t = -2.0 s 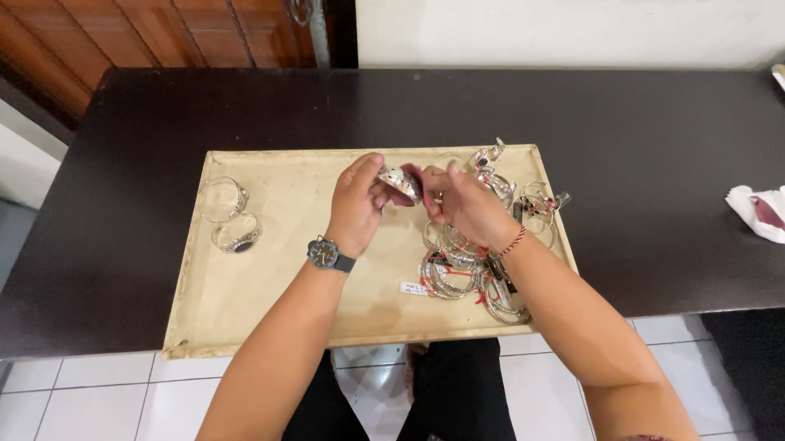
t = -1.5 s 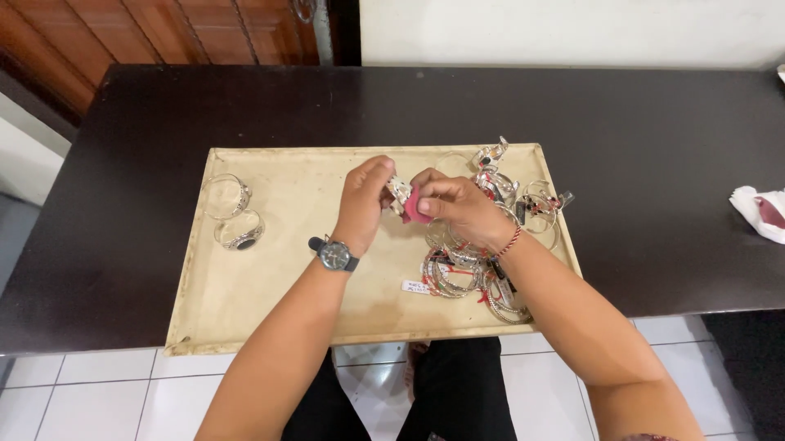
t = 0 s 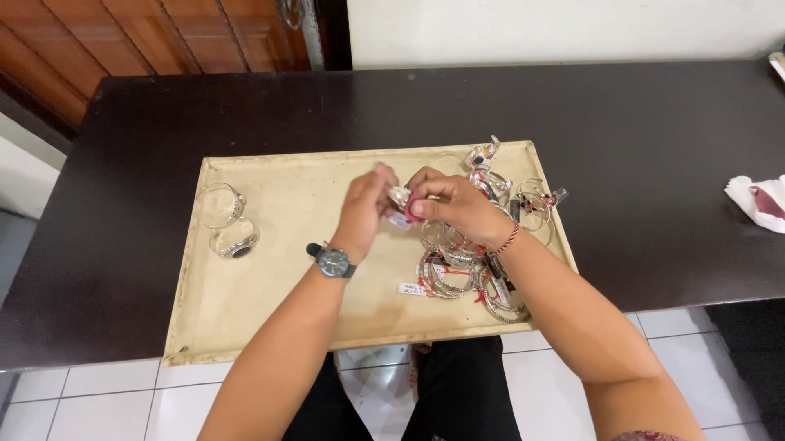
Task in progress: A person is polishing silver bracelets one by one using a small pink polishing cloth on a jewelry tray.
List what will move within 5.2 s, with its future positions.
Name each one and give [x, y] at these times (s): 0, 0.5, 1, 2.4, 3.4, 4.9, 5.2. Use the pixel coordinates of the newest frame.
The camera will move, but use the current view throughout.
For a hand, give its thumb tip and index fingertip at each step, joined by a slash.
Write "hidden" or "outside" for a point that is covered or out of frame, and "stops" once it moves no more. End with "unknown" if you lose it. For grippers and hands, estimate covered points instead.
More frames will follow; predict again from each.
small pink polishing cloth: [413, 207] [410, 206] [412, 202] [418, 196] [423, 191] stops
left hand: [378, 167]/[393, 191] [378, 163]/[391, 182] [402, 170]/[392, 205] [403, 166]/[414, 168] [402, 167]/[410, 171] [417, 182]/[413, 175] [404, 170]/[406, 171]
right hand: [410, 209]/[414, 216] [410, 208]/[410, 212] [408, 211]/[416, 215] [413, 198]/[419, 207] [417, 187]/[427, 200] [414, 204]/[429, 200] [414, 204]/[421, 200]

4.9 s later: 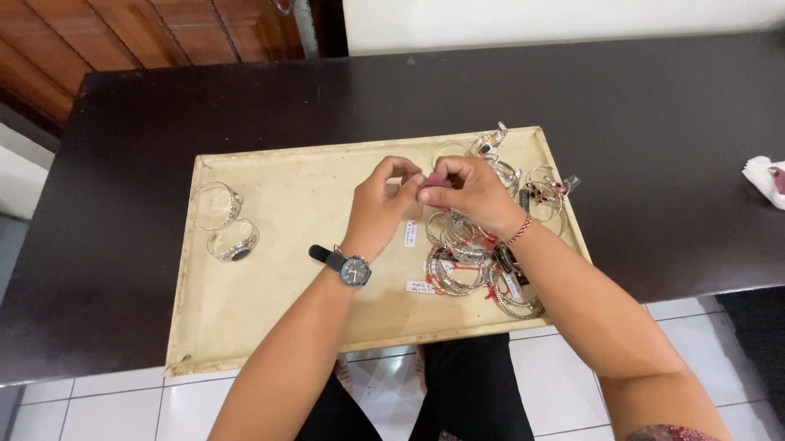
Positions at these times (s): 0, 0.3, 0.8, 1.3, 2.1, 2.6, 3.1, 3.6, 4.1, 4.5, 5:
wide silver cuff bracelet: [413, 187] [412, 187] [415, 183] [404, 177] [399, 179] [401, 179] [397, 182] [402, 179] [423, 186] [418, 166] [430, 174]
small pink polishing cloth: [433, 183] [429, 186] [433, 181] [435, 164] [417, 182] [421, 177] [427, 175] [428, 175] [445, 156] [455, 142] [433, 170]
left hand: [421, 177]/[417, 170] [407, 164]/[409, 165] [410, 165]/[415, 161] [381, 154]/[406, 155] [390, 158]/[412, 159] [384, 156]/[407, 160] [377, 154]/[409, 157] [381, 157]/[403, 155] [413, 170]/[417, 161] [418, 169]/[403, 143] [453, 198]/[422, 146]
right hand: [418, 200]/[434, 196] [418, 200]/[426, 196] [422, 192]/[429, 190] [436, 168]/[438, 170] [418, 187]/[431, 200] [421, 181]/[425, 183] [433, 174]/[433, 172] [433, 175]/[433, 173] [447, 158]/[447, 152] [457, 147]/[465, 143] [420, 165]/[434, 162]

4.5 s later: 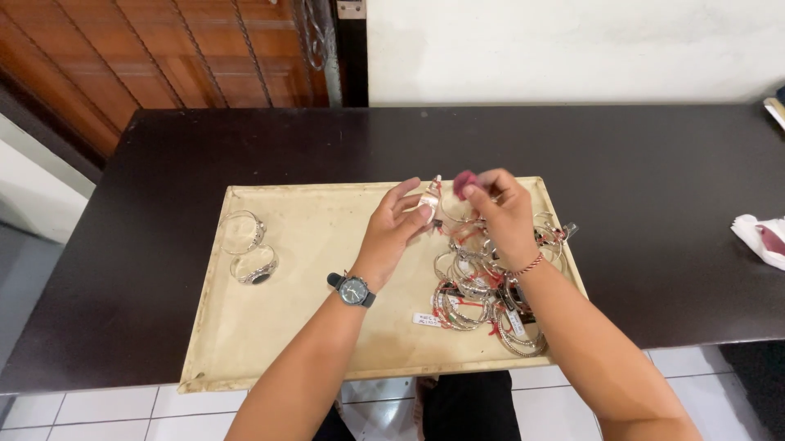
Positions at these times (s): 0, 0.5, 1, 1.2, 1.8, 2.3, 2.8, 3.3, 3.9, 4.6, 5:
wide silver cuff bracelet: [430, 205] [441, 211] [437, 207] [448, 213] [439, 202] [446, 213] [444, 206] [437, 201] [448, 213] [445, 210] [442, 210]
small pink polishing cloth: [465, 185] [443, 209] [434, 217] [449, 207] [435, 216] [446, 205] [444, 204] [436, 215] [446, 206] [439, 210] [434, 222]
left hand: [431, 206]/[417, 184] [462, 234]/[435, 187] [452, 238]/[420, 191] [461, 244]/[431, 197] [453, 235]/[419, 191] [462, 244]/[435, 197] [457, 238]/[431, 185] [451, 233]/[426, 180] [461, 245]/[438, 181] [458, 243]/[442, 183] [452, 243]/[438, 184]
right hand: [466, 189]/[473, 187] [432, 204]/[445, 202] [423, 222]/[435, 223] [443, 202]/[453, 204] [426, 219]/[435, 218] [442, 204]/[457, 202] [441, 205]/[453, 205] [432, 219]/[440, 218] [443, 202]/[456, 200] [436, 212]/[445, 209] [425, 229]/[431, 222]

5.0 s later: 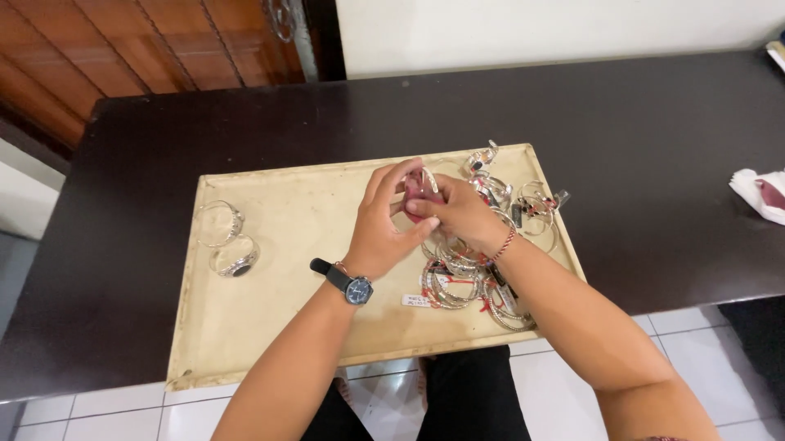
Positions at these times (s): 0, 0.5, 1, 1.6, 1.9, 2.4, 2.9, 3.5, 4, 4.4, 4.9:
wide silver cuff bracelet: [423, 187] [427, 200] [418, 185] [426, 192] [424, 198] [429, 198] [426, 191] [426, 200] [421, 189] [424, 197] [403, 179]
small pink polishing cloth: [418, 200] [436, 189] [428, 189] [430, 189] [432, 188] [426, 198] [420, 196] [438, 188] [418, 195] [444, 178] [421, 194]
left hand: [435, 222]/[417, 160] [443, 227]/[430, 167] [437, 214]/[418, 158] [440, 223]/[425, 166] [439, 224]/[424, 169] [435, 221]/[433, 170] [433, 219]/[432, 170] [438, 227]/[430, 171] [428, 219]/[422, 165] [428, 222]/[421, 163] [420, 212]/[403, 153]
right hand: [409, 208]/[415, 201] [426, 187]/[437, 183] [423, 200]/[430, 190] [421, 198]/[433, 188] [426, 193]/[435, 186] [412, 198]/[425, 194] [413, 201]/[421, 198] [427, 190]/[434, 184] [418, 202]/[432, 202] [435, 180]/[447, 175] [416, 202]/[425, 203]

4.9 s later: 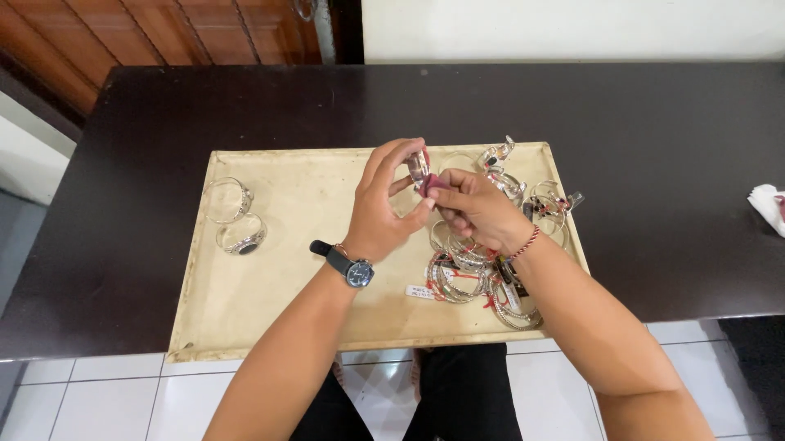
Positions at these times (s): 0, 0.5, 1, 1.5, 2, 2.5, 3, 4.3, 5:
wide silver cuff bracelet: [417, 168] [440, 189] [429, 172] [428, 182] [437, 191] [436, 174] [444, 181] [422, 167] [423, 174]
small pink polishing cloth: [433, 185] [460, 173] [425, 181] [437, 179] [449, 177] [432, 190] [442, 194] [433, 188] [440, 179]
left hand: [432, 203]/[420, 141] [439, 215]/[441, 159] [434, 200]/[431, 145] [436, 212]/[432, 150] [448, 218]/[445, 158] [436, 207]/[448, 160] [437, 201]/[456, 170] [413, 193]/[411, 136] [416, 183]/[418, 138]
right hand: [428, 192]/[436, 195] [453, 176]/[462, 169] [427, 189]/[434, 193] [432, 183]/[439, 180] [434, 180]/[447, 178] [425, 198]/[427, 206] [435, 190]/[435, 200] [429, 192]/[435, 197] [434, 184]/[445, 190]

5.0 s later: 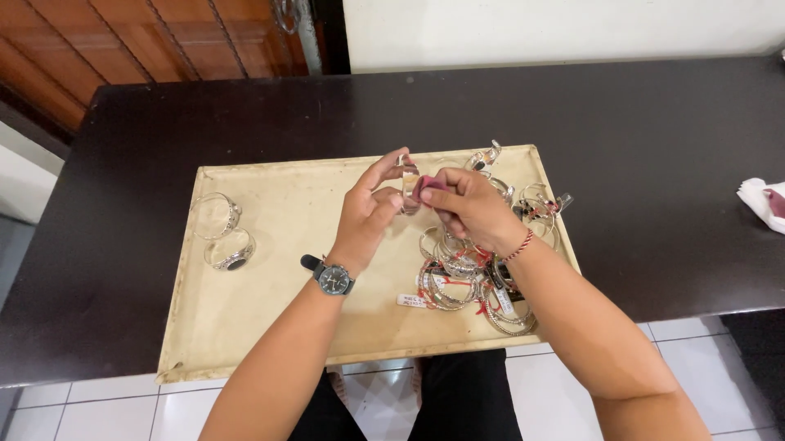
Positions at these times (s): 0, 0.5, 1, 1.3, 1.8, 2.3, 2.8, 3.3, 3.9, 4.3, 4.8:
wide silver cuff bracelet: [410, 184] [425, 200] [429, 200] [419, 191] [428, 195] [426, 186] [428, 199] [419, 194] [419, 192] [420, 194] [405, 173]
small pink polishing cloth: [428, 187] [437, 184] [437, 182] [441, 174] [433, 183] [425, 192] [442, 178] [432, 178] [435, 186] [436, 186] [449, 183]
left hand: [403, 194]/[404, 148] [418, 202]/[421, 171] [429, 207]/[429, 177] [429, 211]/[408, 153] [444, 226]/[431, 165] [433, 217]/[424, 157] [442, 227]/[430, 166] [433, 221]/[418, 157] [433, 223]/[423, 161] [432, 223]/[423, 163] [409, 192]/[390, 140]
right hand: [423, 193]/[434, 199] [439, 187]/[443, 181] [440, 188]/[442, 181] [441, 181]/[441, 178] [428, 187]/[434, 184] [417, 208]/[419, 206] [431, 181]/[443, 173] [425, 191]/[433, 185] [430, 197]/[440, 188] [439, 198]/[438, 186] [438, 190]/[440, 184]

